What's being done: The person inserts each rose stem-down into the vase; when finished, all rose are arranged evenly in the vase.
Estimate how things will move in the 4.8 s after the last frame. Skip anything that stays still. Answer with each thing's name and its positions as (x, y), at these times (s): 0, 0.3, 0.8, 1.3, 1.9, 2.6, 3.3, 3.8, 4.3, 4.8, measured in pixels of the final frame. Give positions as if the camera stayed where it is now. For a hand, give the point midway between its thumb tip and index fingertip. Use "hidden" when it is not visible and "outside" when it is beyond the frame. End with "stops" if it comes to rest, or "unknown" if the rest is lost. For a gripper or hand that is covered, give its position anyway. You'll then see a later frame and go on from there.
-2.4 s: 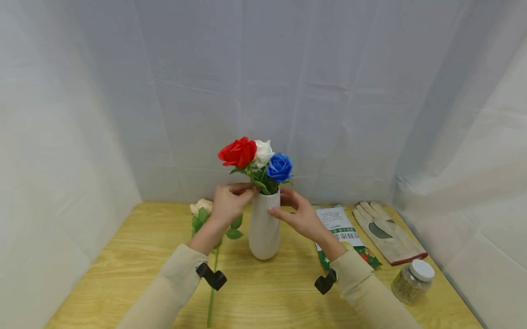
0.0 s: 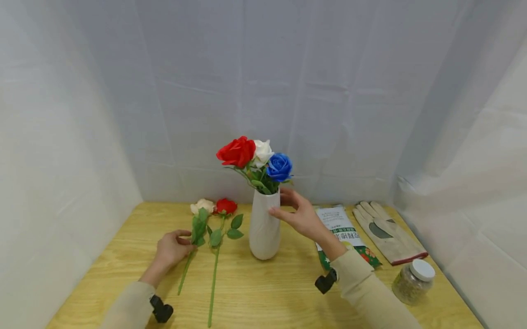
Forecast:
peach rose: (198, 229) (195, 229) (187, 226) (190, 214) (192, 189) (194, 165) (179, 146) (182, 146) (204, 149) (214, 149)
left hand: (189, 238) (187, 240) (181, 240) (179, 225) (188, 209) (203, 188) (205, 168) (214, 165) (231, 174) (238, 177)

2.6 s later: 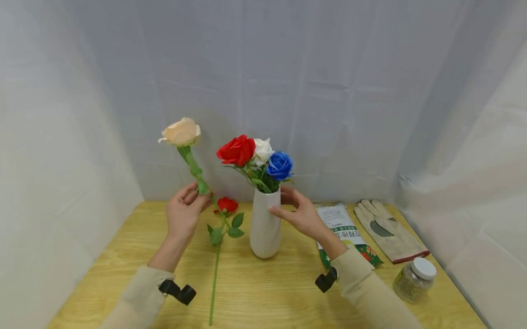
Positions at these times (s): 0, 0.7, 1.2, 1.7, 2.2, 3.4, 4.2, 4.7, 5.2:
peach rose: (194, 164) (178, 145) (183, 145) (205, 148) (214, 147) (222, 134) (244, 152) (248, 156) (247, 154)
left hand: (203, 187) (205, 167) (214, 164) (231, 173) (238, 175) (240, 172) (253, 185) (254, 188) (256, 189)

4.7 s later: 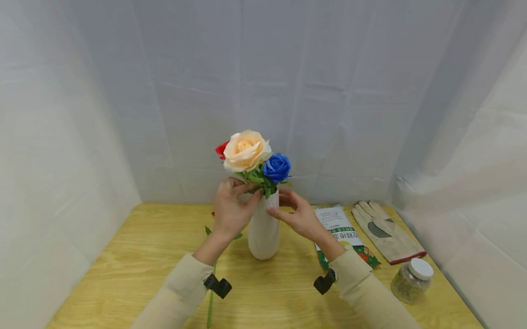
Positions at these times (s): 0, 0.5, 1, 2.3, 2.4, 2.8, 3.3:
peach rose: (247, 157) (247, 156) (245, 159) (258, 162) (257, 162) (255, 164) (257, 157)

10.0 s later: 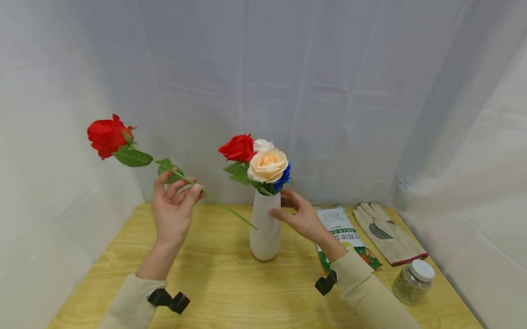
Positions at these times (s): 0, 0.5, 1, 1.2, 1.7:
red rose: (161, 164) (151, 150) (146, 145) (146, 143) (164, 134)
left hand: (185, 179) (183, 163) (183, 158) (184, 156) (201, 156)

